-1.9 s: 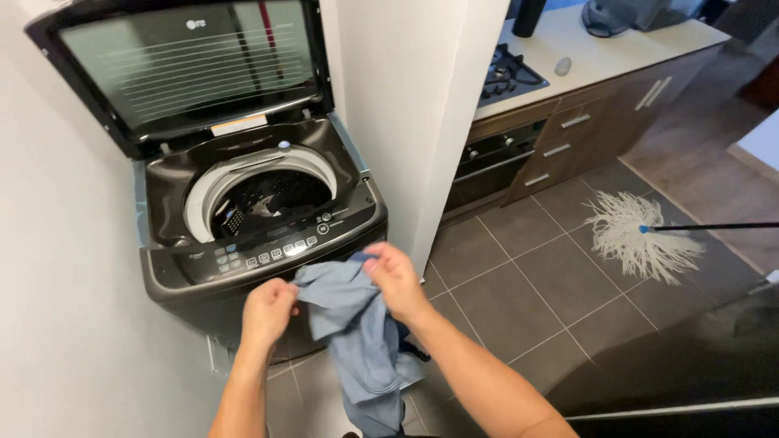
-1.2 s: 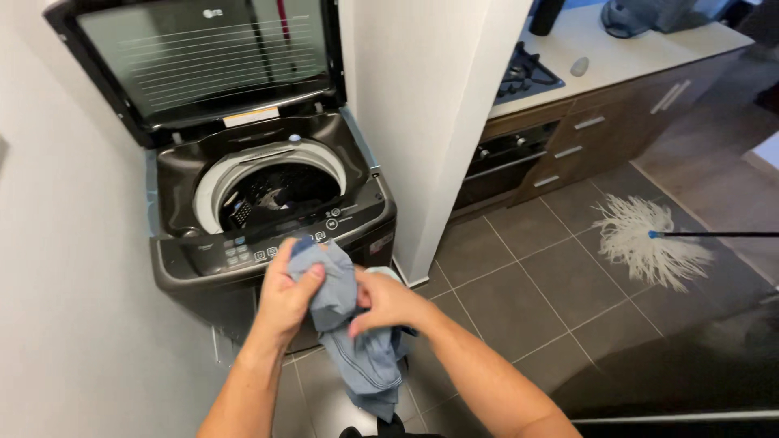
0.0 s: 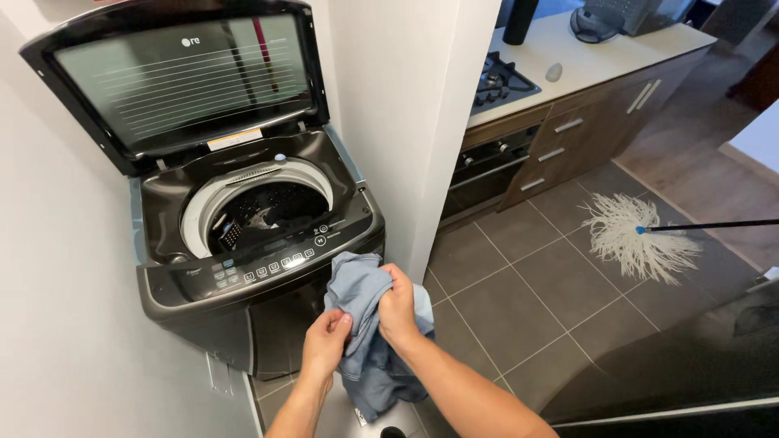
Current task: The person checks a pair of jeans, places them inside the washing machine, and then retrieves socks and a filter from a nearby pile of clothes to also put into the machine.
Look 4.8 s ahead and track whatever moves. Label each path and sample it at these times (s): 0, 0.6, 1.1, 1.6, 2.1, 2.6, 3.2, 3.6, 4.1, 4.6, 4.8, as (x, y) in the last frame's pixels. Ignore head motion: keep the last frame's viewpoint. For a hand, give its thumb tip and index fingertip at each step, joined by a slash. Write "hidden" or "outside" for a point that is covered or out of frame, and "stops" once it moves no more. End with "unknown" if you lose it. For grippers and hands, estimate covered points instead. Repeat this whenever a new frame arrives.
blue jeans, inside out: (371, 331) (366, 334) (379, 338) (363, 333) (357, 332) (350, 315) (350, 318) (339, 325) (377, 299) (390, 323) (377, 339)
left hand: (347, 320)/(350, 323) (290, 316)/(291, 322) (347, 335)/(351, 299) (287, 295)/(280, 289) (343, 332)/(337, 294) (242, 360)/(247, 368) (332, 286)/(329, 271) (326, 306)/(321, 284) (340, 318)/(313, 258) (373, 306)/(358, 311) (369, 309)/(352, 311)
right hand: (375, 287)/(376, 286) (398, 285)/(393, 284) (382, 295)/(381, 294) (388, 283)/(391, 284) (368, 257)/(368, 262) (399, 224)/(403, 185) (393, 225)/(389, 212) (368, 253)/(359, 267) (356, 291)/(376, 284) (372, 290)/(376, 279) (377, 292)/(376, 293)

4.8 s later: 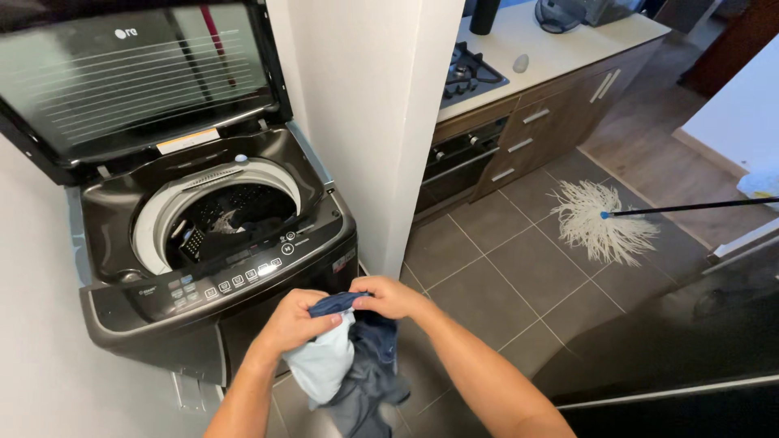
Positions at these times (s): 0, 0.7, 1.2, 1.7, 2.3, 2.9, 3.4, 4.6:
blue jeans, inside out: (351, 355) (313, 362) (306, 352) (296, 356) (340, 362) (341, 386) (336, 383) (280, 399)
left hand: (341, 325)/(323, 329) (300, 313)/(306, 309) (255, 302)/(258, 301) (252, 298)/(258, 290) (314, 323)/(319, 316) (328, 337)/(319, 346) (314, 352)/(309, 345) outside
right hand: (350, 305)/(348, 306) (371, 316)/(339, 290) (377, 299)/(380, 296) (357, 307)/(337, 290) (317, 329)/(314, 323) (327, 341)/(319, 325) (332, 337)/(326, 337) (342, 319)/(339, 305)

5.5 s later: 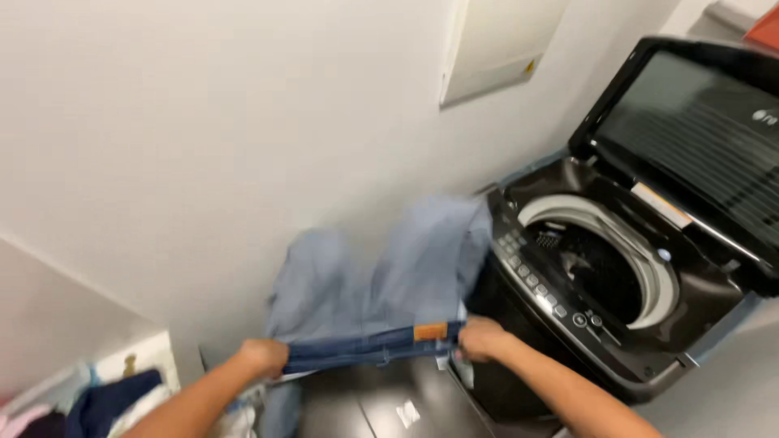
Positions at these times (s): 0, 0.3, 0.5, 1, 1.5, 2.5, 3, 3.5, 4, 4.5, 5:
blue jeans, inside out: (371, 304) (380, 374) (378, 311) (377, 359) (392, 358) (422, 365) (378, 337) (412, 294) (415, 285) (384, 322) (423, 327)
left hand: (277, 380)/(272, 368) (288, 346)/(287, 351) (280, 272)/(282, 276) (285, 317)/(281, 314) (373, 287)/(363, 281) (422, 315)/(413, 289) (355, 237)/(345, 236) (296, 250)/(293, 249) (274, 221)/(288, 224) (434, 250)/(418, 203) (383, 305)/(441, 248)
right hand: (456, 354)/(463, 349) (462, 351)/(473, 343) (470, 277)/(472, 272) (465, 327)/(478, 321) (409, 300)/(423, 317) (400, 273)/(415, 295) (456, 401)/(476, 391) (543, 263)/(555, 230) (577, 224)/(579, 219) (415, 225)/(407, 209) (411, 346)/(435, 238)

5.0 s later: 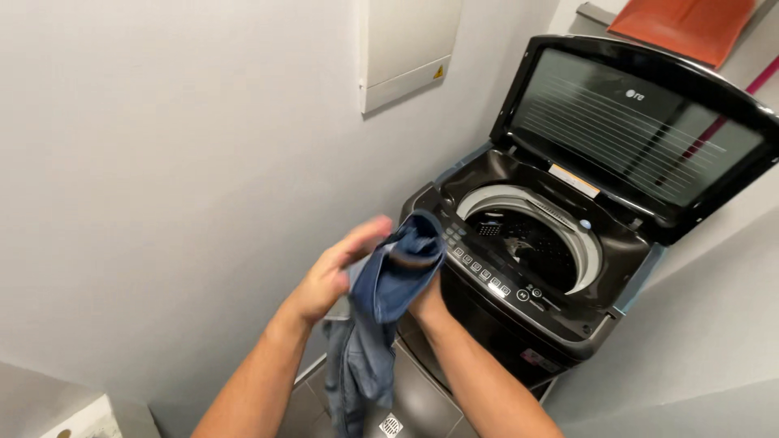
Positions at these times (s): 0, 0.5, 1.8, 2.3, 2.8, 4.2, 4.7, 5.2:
blue jeans, inside out: (377, 304) (380, 307) (362, 219) (361, 234) (396, 271) (402, 219) (470, 177) (552, 167)
left hand: (335, 289)/(386, 228) (414, 271)/(382, 233) (382, 219)/(385, 231) (363, 211)/(369, 218) (404, 340)/(369, 280) (415, 247)/(427, 236) (493, 240)/(489, 222) (509, 177)/(519, 165)
right hand: (368, 323)/(378, 219) (379, 340)/(379, 262) (371, 317)/(374, 302) (390, 351)/(385, 325) (414, 300)/(422, 258) (458, 316)/(465, 314) (563, 256)/(570, 224) (570, 230)/(583, 230)

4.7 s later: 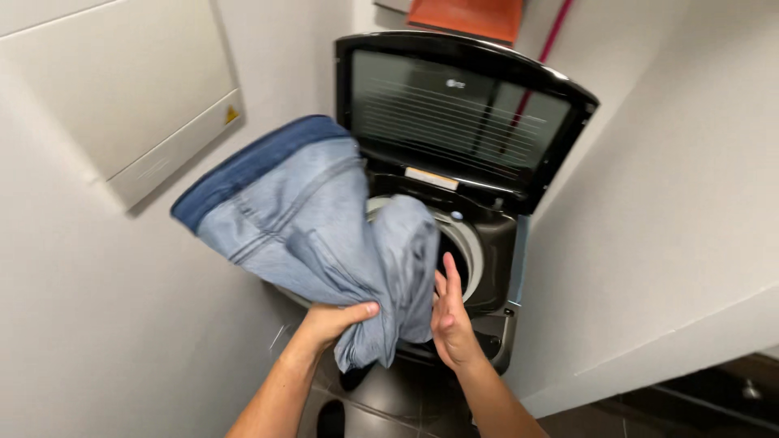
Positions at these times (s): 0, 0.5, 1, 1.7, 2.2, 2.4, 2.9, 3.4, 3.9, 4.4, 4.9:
blue jeans, inside out: (323, 237) (411, 183) (423, 133) (431, 157) (429, 198) (428, 176) (416, 182) (413, 211) (418, 205) (409, 244) (407, 250)
left hand: (375, 309)/(364, 279) (369, 214)/(376, 191) (379, 171)/(387, 146) (388, 175)/(388, 129) (371, 160)/(373, 160) (359, 123)/(355, 134) (339, 127)/(345, 121) (334, 178)/(336, 178) (351, 167)/(352, 173) (343, 215)/(344, 219) (364, 230)/(363, 234)
right hand: (454, 324)/(448, 256) (450, 244)/(461, 237) (434, 230)/(463, 212) (486, 157)/(491, 141) (476, 149)/(489, 126) (539, 140)/(551, 137) (521, 166)/(527, 162) (513, 197)/(514, 186) (493, 195)/(494, 188) (477, 253)/(475, 242) (458, 252)/(448, 247)

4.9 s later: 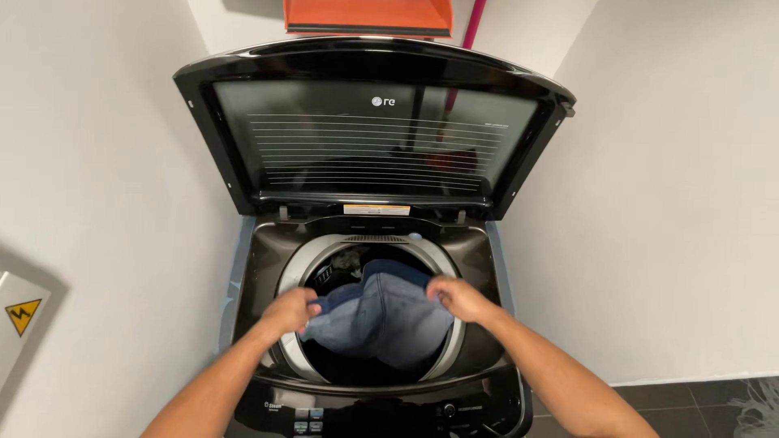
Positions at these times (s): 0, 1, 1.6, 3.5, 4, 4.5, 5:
left hand: (319, 312)/(318, 314) (326, 282)/(336, 279) (354, 310)/(365, 290) outside unknown
right hand: (440, 301)/(427, 300) (426, 299)/(413, 276) (440, 324)/(445, 296) outside unknown

